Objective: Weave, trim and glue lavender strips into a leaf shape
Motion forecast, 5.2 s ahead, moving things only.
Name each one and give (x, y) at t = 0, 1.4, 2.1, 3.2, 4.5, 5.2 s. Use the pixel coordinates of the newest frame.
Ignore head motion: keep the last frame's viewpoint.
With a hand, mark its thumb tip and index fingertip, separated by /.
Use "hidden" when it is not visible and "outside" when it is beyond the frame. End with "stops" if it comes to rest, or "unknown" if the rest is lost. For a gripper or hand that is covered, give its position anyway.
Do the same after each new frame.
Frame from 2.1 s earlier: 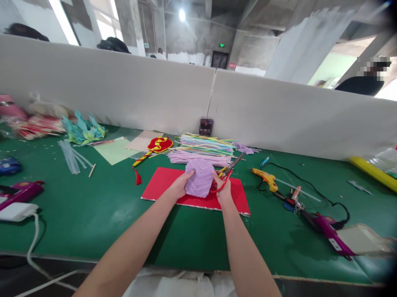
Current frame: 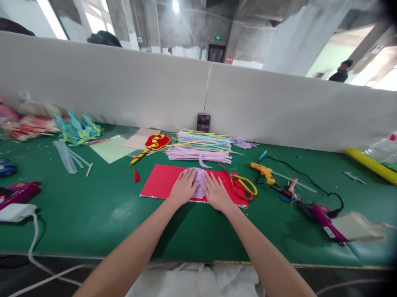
left hand: (197, 181)/(196, 171) (194, 179)/(194, 170) (175, 171)/(174, 165) (184, 169)/(185, 165) (191, 176)/(193, 173) (191, 175)/(192, 173)
right hand: (203, 188)/(203, 176) (223, 154)/(226, 148) (212, 175)/(210, 168) (213, 172)/(214, 173) (213, 171)/(211, 170) (213, 170)/(210, 169)

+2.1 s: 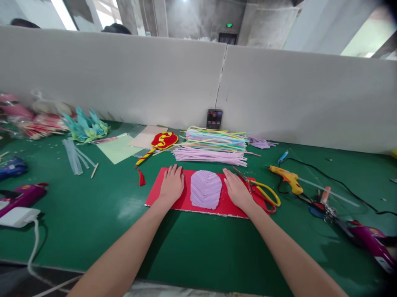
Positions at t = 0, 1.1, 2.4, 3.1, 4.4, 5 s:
lavender woven pipe-cleaner leaf: (206, 189) (212, 182) (212, 182) (211, 181) (214, 175) (206, 171)
left hand: (182, 174)/(181, 167) (193, 173)/(193, 168) (201, 182)/(203, 178) (202, 182)/(202, 177) (208, 195)/(209, 184) (204, 183)/(204, 177)
right hand: (225, 180)/(222, 171) (227, 178)/(227, 178) (228, 178)/(224, 175) (227, 176)/(223, 174) (224, 180)/(222, 176) (224, 179)/(218, 177)

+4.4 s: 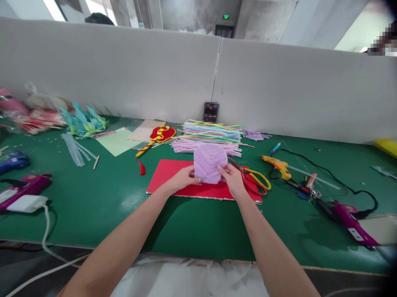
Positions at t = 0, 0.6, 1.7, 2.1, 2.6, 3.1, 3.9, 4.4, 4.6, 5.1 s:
lavender woven pipe-cleaner leaf: (210, 164) (202, 161) (208, 173) (208, 172) (205, 177) (205, 183) (204, 183) (204, 185) (202, 185) (204, 178)
left hand: (204, 180)/(205, 171) (200, 170)/(200, 166) (203, 173)/(203, 170) (202, 172)/(203, 169) (201, 171)/(202, 169) (204, 174)/(205, 172) (204, 174)/(204, 172) (205, 174)/(205, 171) (203, 172)/(203, 169) (198, 166)/(200, 166)
right hand: (218, 167)/(217, 164) (218, 166)/(214, 165) (218, 169)/(215, 165) (219, 167)/(215, 165) (218, 168)/(215, 164) (217, 169)/(216, 161) (216, 169)/(214, 167) (213, 172)/(213, 172) (212, 173)/(211, 172) (214, 170)/(213, 170)

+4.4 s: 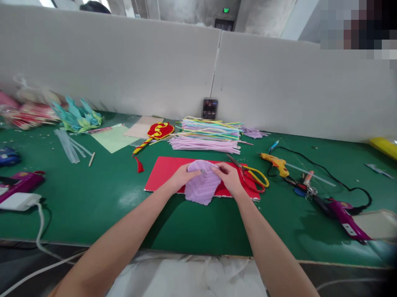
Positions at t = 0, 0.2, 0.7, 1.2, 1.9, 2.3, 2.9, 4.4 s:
lavender woven pipe-cleaner leaf: (202, 182) (200, 183) (202, 175) (200, 175) (205, 171) (206, 171) (205, 168) (204, 166)
left hand: (203, 171)/(203, 168) (202, 169)/(201, 167) (197, 163)/(198, 164) (188, 156)/(193, 162) (196, 163)/(197, 160) stops
right hand: (212, 169)/(212, 169) (211, 170)/(209, 170) (213, 167)/(211, 167) (214, 166)/(211, 169) (218, 164)/(217, 167) (219, 164)/(217, 165) (216, 166)/(215, 165) (216, 165)/(216, 162)

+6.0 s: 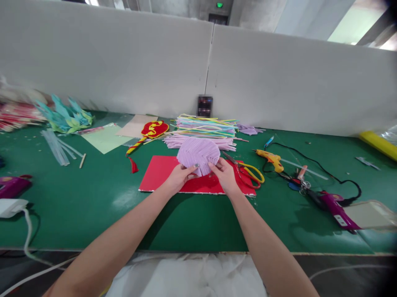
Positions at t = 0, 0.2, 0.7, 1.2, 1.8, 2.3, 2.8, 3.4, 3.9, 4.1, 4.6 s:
lavender woven pipe-cleaner leaf: (198, 157) (199, 157) (195, 155) (192, 155) (194, 132) (198, 136) (190, 128) (191, 130) (202, 142) stops
yellow-orange hot glue gun: (271, 159) (271, 159) (270, 155) (281, 148) (229, 138) (226, 145) (230, 141) (227, 142) (228, 138) stops
left hand: (199, 166)/(198, 161) (199, 166)/(198, 162) (198, 165)/(196, 163) (197, 165)/(193, 161) (201, 139)/(195, 131) (204, 144)/(202, 137) (197, 137)/(194, 132) (197, 138)/(194, 135) (206, 150)/(204, 140) (207, 150)/(208, 143) (208, 150)/(212, 151)
right hand: (210, 164)/(209, 159) (210, 164)/(209, 159) (268, 155)/(272, 157) (276, 154)/(286, 156) (223, 150)/(225, 150) (218, 158)/(218, 153) (221, 153)/(230, 157) (219, 154)/(229, 157) (216, 154)/(224, 149) (217, 153)/(225, 150) (218, 153)/(226, 146)

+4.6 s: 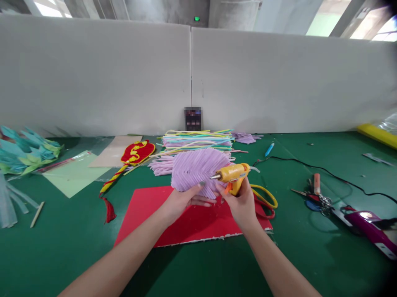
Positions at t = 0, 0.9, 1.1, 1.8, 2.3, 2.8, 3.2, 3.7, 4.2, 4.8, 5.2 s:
lavender woven pipe-cleaner leaf: (200, 172) (180, 158) (182, 159) (183, 159) (182, 160) (181, 160) (180, 158) (179, 157) (177, 155) (162, 147) (176, 152)
left hand: (205, 184)/(210, 182) (187, 169)/(195, 164) (189, 169)/(195, 165) (189, 170)/(196, 164) (188, 170)/(195, 163) (189, 169)/(195, 161) (188, 169)/(195, 162) (188, 167)/(193, 163) (186, 166)/(194, 163) (175, 158)/(187, 153) (179, 163)/(177, 144)
right hand: (218, 186)/(228, 173) (221, 185)/(231, 182) (223, 185)/(231, 183) (225, 185)/(231, 184) (226, 185)/(230, 184) (226, 184)/(229, 184) (226, 184)/(230, 185) (226, 185)/(229, 183) (226, 184)/(229, 184) (223, 178)/(236, 182) (222, 180)/(233, 181)

